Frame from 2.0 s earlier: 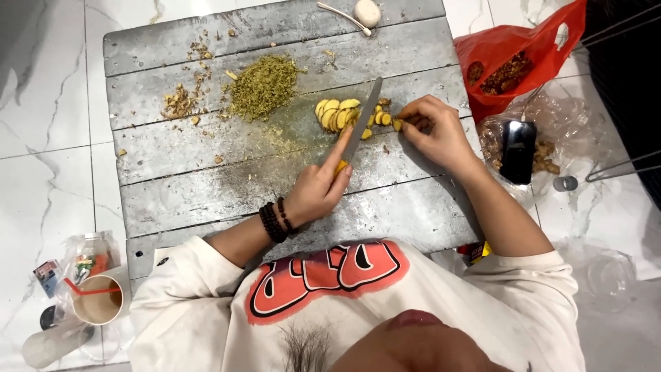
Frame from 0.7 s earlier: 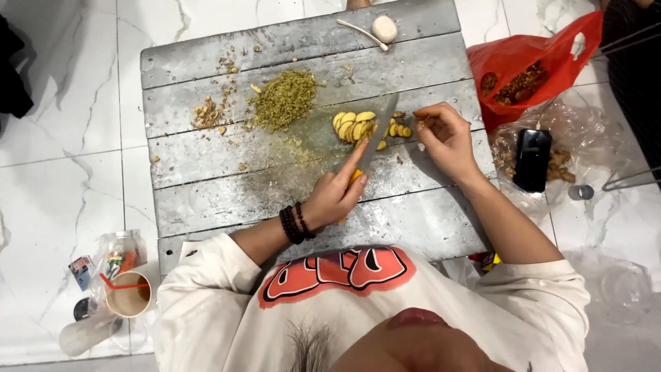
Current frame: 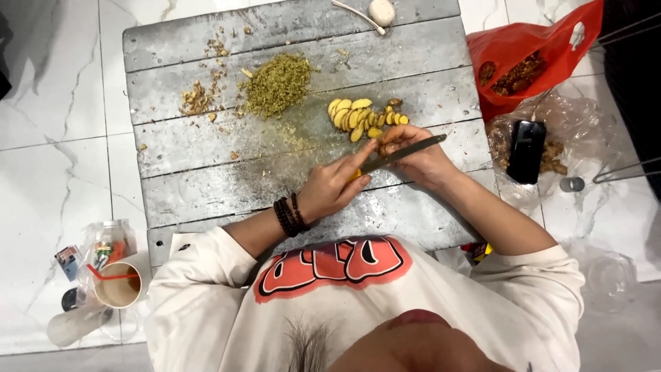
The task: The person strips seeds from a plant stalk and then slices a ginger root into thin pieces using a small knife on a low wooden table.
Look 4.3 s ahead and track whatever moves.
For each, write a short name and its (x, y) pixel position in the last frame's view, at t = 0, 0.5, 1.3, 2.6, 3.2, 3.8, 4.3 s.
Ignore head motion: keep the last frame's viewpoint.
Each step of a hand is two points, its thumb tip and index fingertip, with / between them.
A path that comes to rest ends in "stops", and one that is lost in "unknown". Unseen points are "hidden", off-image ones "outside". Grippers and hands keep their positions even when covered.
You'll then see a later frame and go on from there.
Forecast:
left hand: (366, 177)/(373, 145) (367, 175)/(382, 150) (370, 177)/(385, 151) (366, 170)/(384, 139) (360, 169)/(376, 139) (359, 169)/(379, 143) (363, 173)/(379, 137)
right hand: (385, 152)/(385, 139) (384, 162)/(389, 150) (386, 162)/(389, 152) (387, 152)/(387, 137) stops

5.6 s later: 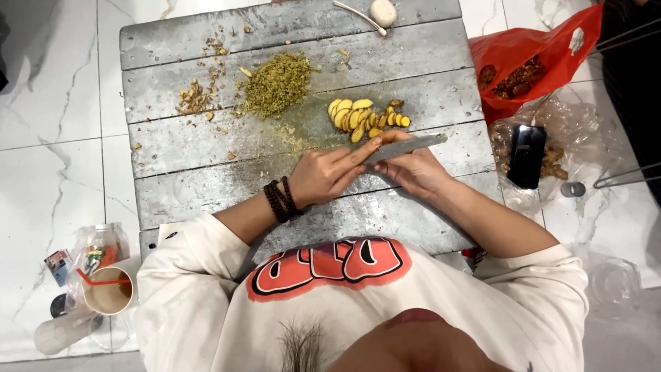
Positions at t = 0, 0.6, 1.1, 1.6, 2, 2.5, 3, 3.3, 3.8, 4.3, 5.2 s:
small knife with yellow handle: (393, 150) (393, 151) (386, 152) (383, 153) (384, 150) (380, 148) (281, 109) (249, 96) (255, 99) (387, 152) (292, 143)
small ginger root piece: hidden hidden (378, 145) (374, 147) (374, 146) (374, 145) (375, 144) (375, 140) (380, 135) (435, 102) (468, 81)
left hand: (361, 165)/(379, 138) (361, 168)/(381, 141) (361, 166)/(377, 133) (359, 167)/(374, 134) (355, 169)/(371, 140) (351, 166)/(368, 138) (271, 115)/(299, 145) (271, 94)/(285, 89) (285, 97)/(274, 91) (353, 162)/(367, 142) (277, 141)/(268, 130)
right hand: (383, 156)/(378, 138) (382, 159)/(385, 142) (382, 156)/(381, 136) (380, 161)/(378, 130) (377, 162)/(380, 135) (379, 159)/(383, 133) (381, 149)/(374, 130) (381, 146)/(373, 131) (386, 141)/(381, 129) (439, 104)/(437, 93) (474, 87)/(476, 77)

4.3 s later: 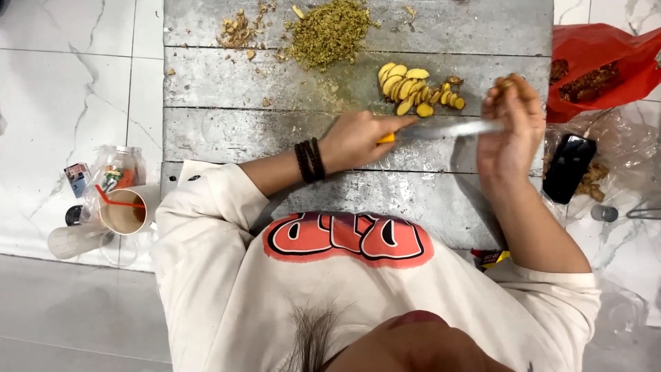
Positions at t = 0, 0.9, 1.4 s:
small knife with yellow handle: (434, 131) (331, 101) (307, 103)
small ginger root piece: (505, 85) (554, 68) (514, 66)
left hand: (393, 135)/(413, 116) (315, 95)/(308, 81) (282, 120)/(290, 88)
right hand: (509, 88)/(511, 75) (558, 76)/(565, 64) (525, 71)/(526, 58)

